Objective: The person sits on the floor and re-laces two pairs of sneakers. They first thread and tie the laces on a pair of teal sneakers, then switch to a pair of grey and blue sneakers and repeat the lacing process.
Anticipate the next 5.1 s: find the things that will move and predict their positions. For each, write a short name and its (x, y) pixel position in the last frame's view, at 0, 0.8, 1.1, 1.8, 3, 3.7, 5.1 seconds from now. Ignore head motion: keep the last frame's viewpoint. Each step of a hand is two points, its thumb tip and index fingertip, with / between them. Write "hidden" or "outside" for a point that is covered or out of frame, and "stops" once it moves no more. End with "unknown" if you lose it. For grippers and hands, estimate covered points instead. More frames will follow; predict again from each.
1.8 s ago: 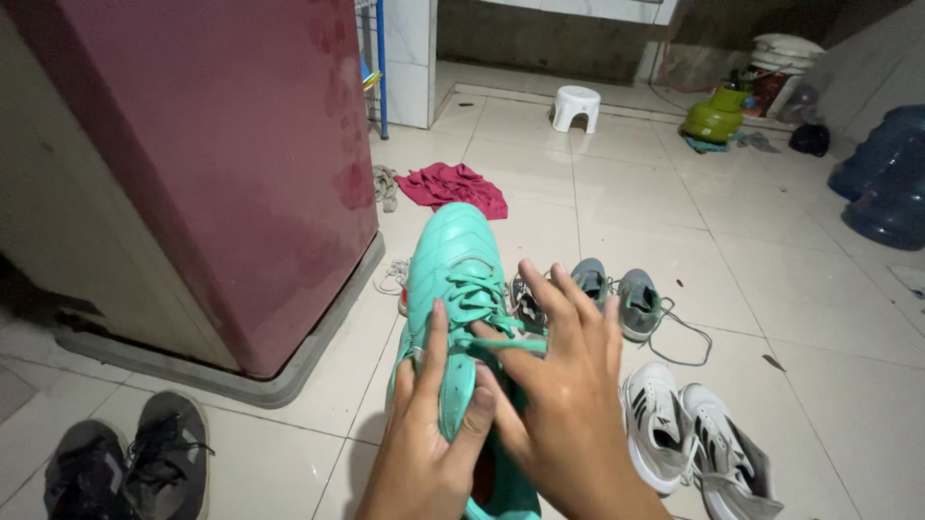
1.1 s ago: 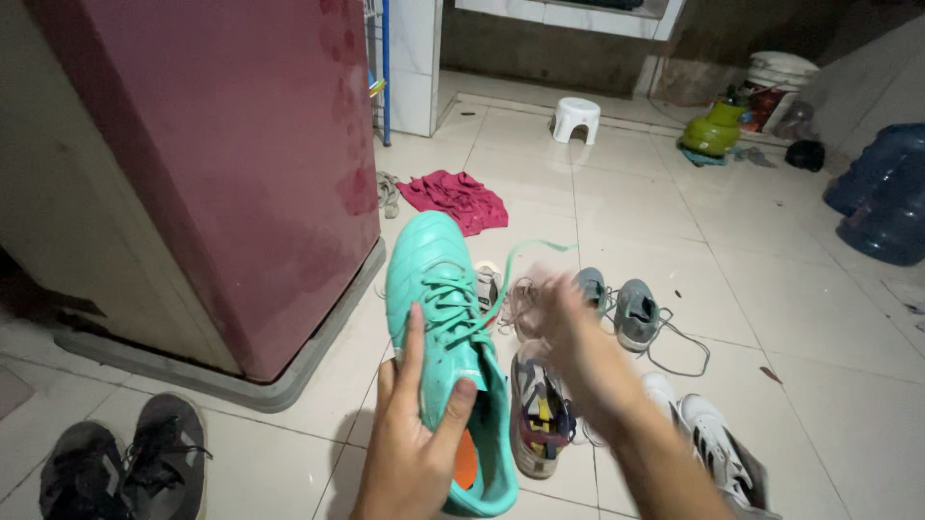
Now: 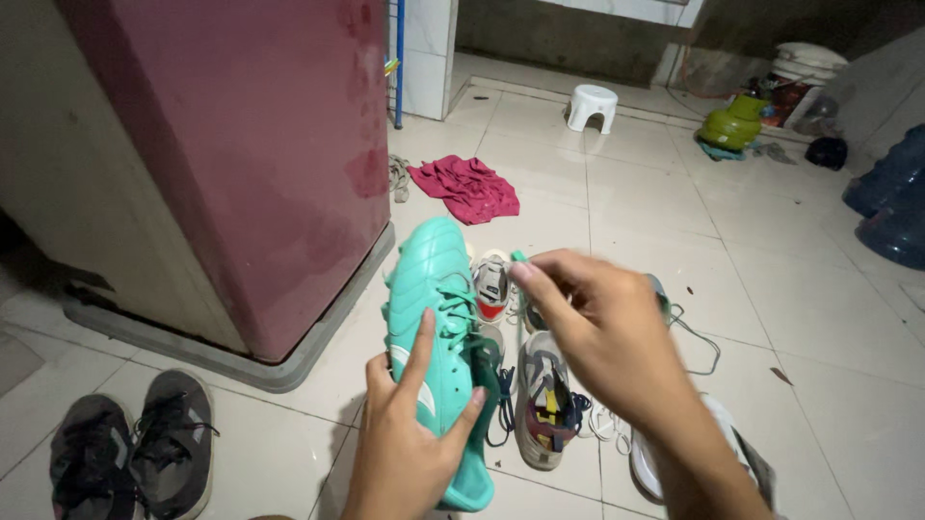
teal sneaker: (438, 354) (452, 366) (467, 371) (472, 372) (464, 363) (426, 358) (433, 349)
teal shoelace: (484, 306) (485, 312) (497, 317) (489, 314) (465, 325) (547, 360) (484, 324)
left hand: (481, 400)/(427, 305) (499, 408)/(440, 308) (514, 423)/(461, 319) (521, 428)/(470, 322) (487, 430)/(444, 309) (438, 398)/(390, 306) (441, 402)/(400, 300)
right hand: (527, 276)/(523, 279) (537, 242)/(511, 273) (538, 241)/(515, 271) (521, 265)/(499, 295) (503, 396)/(500, 369) (664, 337)/(645, 331) (652, 295)/(648, 349)

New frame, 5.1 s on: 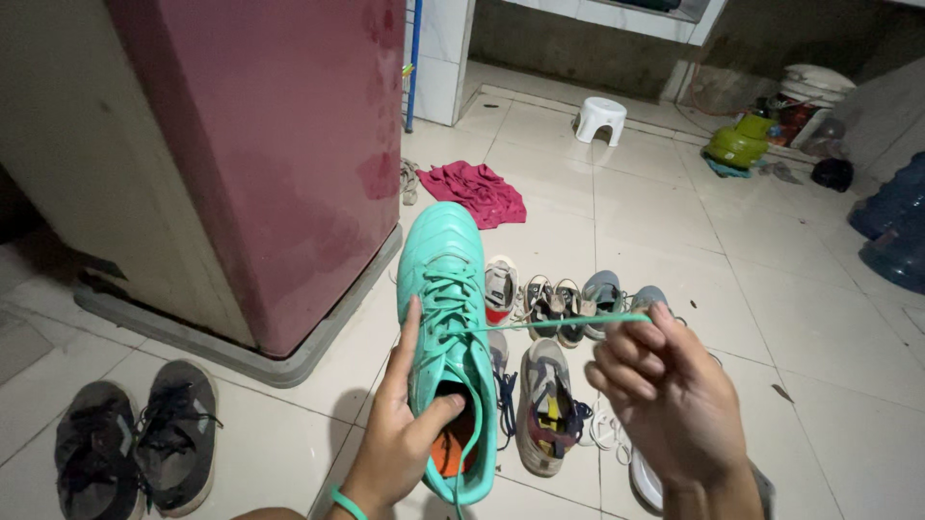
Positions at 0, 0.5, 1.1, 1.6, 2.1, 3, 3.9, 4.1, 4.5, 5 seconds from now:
teal sneaker: (448, 350) (456, 349) (452, 340) (459, 339) (470, 338) (486, 288) (437, 315) (435, 334) (414, 342) (383, 353)
teal shoelace: (499, 326) (488, 317) (489, 314) (488, 316) (498, 327) (488, 288) (441, 301) (441, 321) (419, 324) (390, 334)
left hand: (455, 401)/(417, 300) (463, 411)/(425, 294) (471, 400)/(419, 290) (475, 402)/(431, 290) (486, 416)/(462, 297) (470, 345)/(437, 261) (429, 323)/(418, 311) (426, 338)/(416, 327) (400, 358)/(388, 338) (379, 325)/(371, 323)
right hand: (666, 303)/(661, 355) (523, 352)/(509, 341) (514, 355)/(509, 350) (515, 373)/(542, 339) (511, 378)/(512, 357) (518, 381)/(532, 298) (440, 336)/(455, 321) (437, 350)/(452, 338) (469, 348)/(467, 340) (492, 392)/(513, 369)

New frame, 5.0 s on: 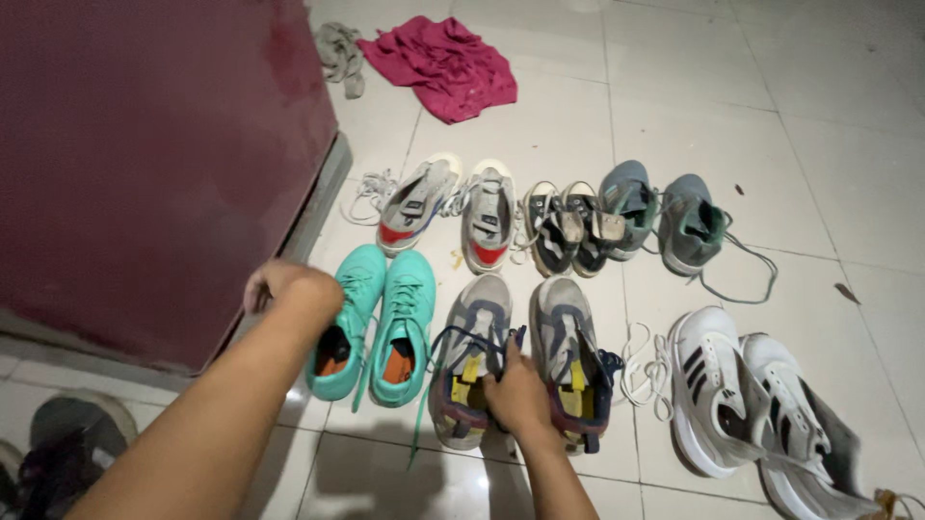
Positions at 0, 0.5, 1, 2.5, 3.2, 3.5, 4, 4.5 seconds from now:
grey and blue sneaker: (471, 358) (485, 370) (508, 384) outside outside outside outside outside
navy shoelace: (499, 350) (514, 359) (517, 396) hidden outside outside hidden hidden
left hand: (315, 308)/(303, 304) (470, 378)/(461, 354) (493, 412)/(454, 361) outside outside outside outside outside
right hand: (488, 373)/(514, 333) (511, 387)/(515, 373) (552, 423)/(562, 389) unknown

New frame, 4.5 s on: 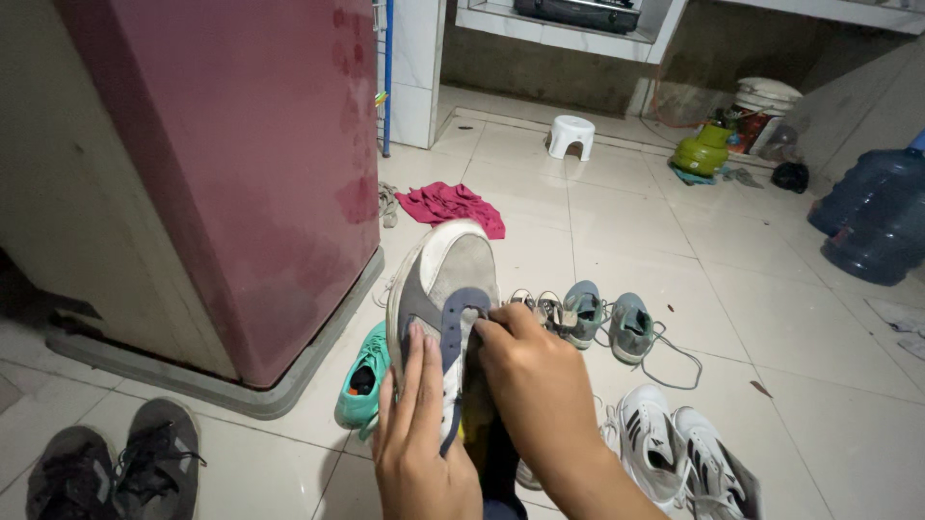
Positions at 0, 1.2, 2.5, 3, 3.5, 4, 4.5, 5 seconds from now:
grey and blue sneaker: (451, 361) (472, 398) (441, 394) (435, 376) (449, 359) (462, 359) (483, 366) (494, 364)
navy shoelace: hidden (472, 372) (487, 372) (468, 343) (490, 363) (491, 358) hidden hidden
left hand: (441, 422)/(426, 341) (440, 411)/(448, 377) (408, 430)/(414, 362) (404, 408)/(398, 348) (418, 416)/(422, 353) (438, 416)/(445, 363) (457, 358)/(455, 319) (471, 372)/(469, 328)
right hand: (490, 351)/(485, 330) (458, 328)/(474, 289) (675, 269)/(669, 302) (478, 343)/(474, 315) (467, 357)/(479, 345) (471, 349)/(480, 333) (475, 343)/(490, 322) (487, 348)/(502, 334)

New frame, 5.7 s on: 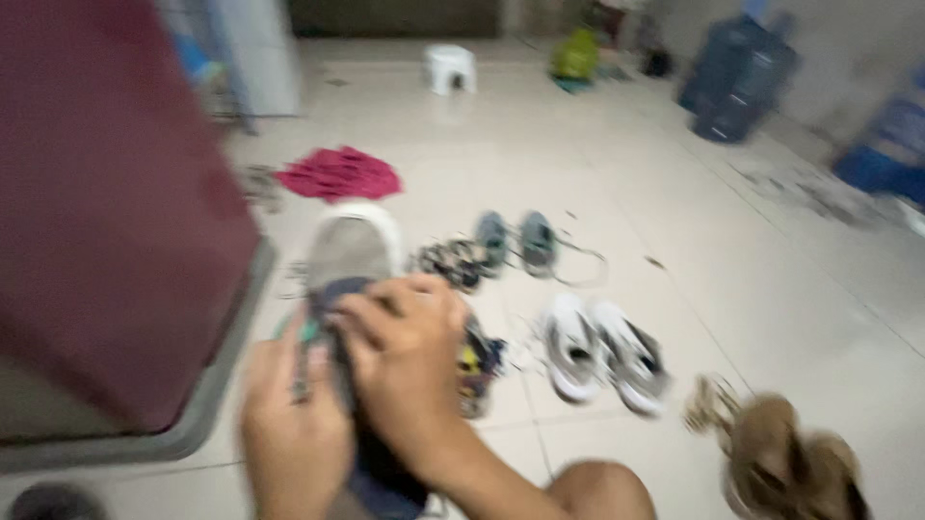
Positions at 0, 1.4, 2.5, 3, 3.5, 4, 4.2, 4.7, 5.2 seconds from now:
grey and blue sneaker: (356, 332) (337, 375) (340, 389) (312, 384) (307, 374) (318, 376) (321, 382) (317, 385) (345, 351)
navy shoelace: hidden (335, 372) (291, 291) (325, 335) (317, 313) (323, 317) (326, 325) (332, 325) (334, 293)
left hand: (320, 347)/(303, 301) (306, 379)/(301, 341) (292, 371)/(284, 352) (261, 362)/(254, 348) (257, 355)/(248, 337) (279, 359)/(266, 339) (276, 362)/(264, 344) (287, 372)/(277, 355) (349, 369)/(272, 325)
right hand: (342, 327)/(345, 313) (272, 245)/(273, 231) (364, 111)/(383, 103) (370, 337)/(366, 320) (353, 337)/(342, 286) (340, 339)/(346, 323) (335, 366)/(351, 331) (359, 369)/(342, 343) (355, 312)/(350, 298)

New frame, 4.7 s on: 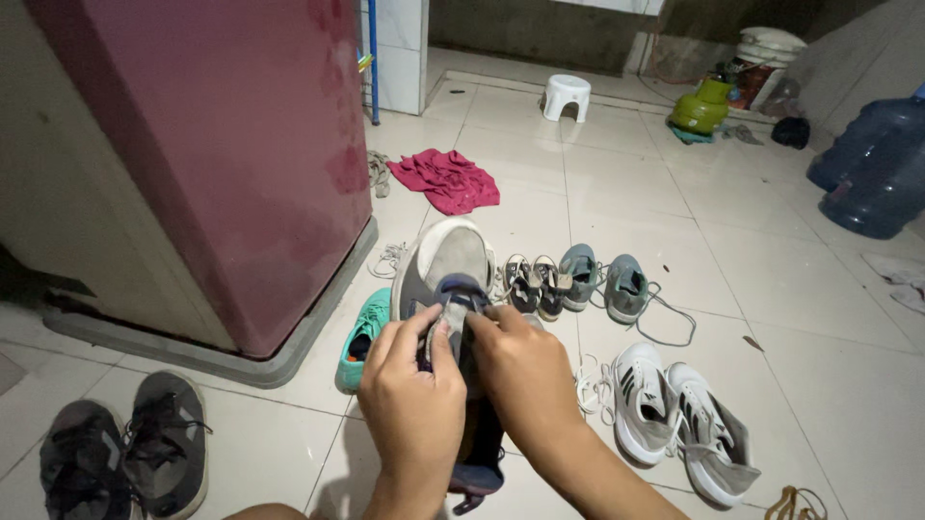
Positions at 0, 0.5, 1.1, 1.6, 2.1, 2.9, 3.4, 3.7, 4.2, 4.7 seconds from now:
grey and blue sneaker: (452, 347) (466, 328) (454, 351) (458, 324) (453, 313) (439, 307) (440, 297) (435, 300) (411, 312) (470, 340)
navy shoelace: (470, 300) (483, 273) (451, 366) (464, 344) (459, 352) (484, 340) (509, 335) (473, 271) (542, 252) (450, 333)
left hand: (439, 327)/(432, 311) (467, 344)/(412, 288) (453, 360)/(415, 317) (455, 352)/(414, 295) (464, 357)/(417, 280) (468, 357)/(411, 284) (463, 365)/(412, 283) (444, 358)/(387, 282) (419, 356)/(365, 294) (443, 404)/(422, 298)
right hand: (483, 345)/(474, 318) (497, 294)/(496, 281) (404, 348)/(394, 319) (477, 323)/(472, 297) (456, 306)/(453, 293) (493, 272)/(477, 255) (499, 291)/(477, 273) (513, 297)/(493, 281) (641, 223)/(631, 254) (455, 317)/(470, 325)

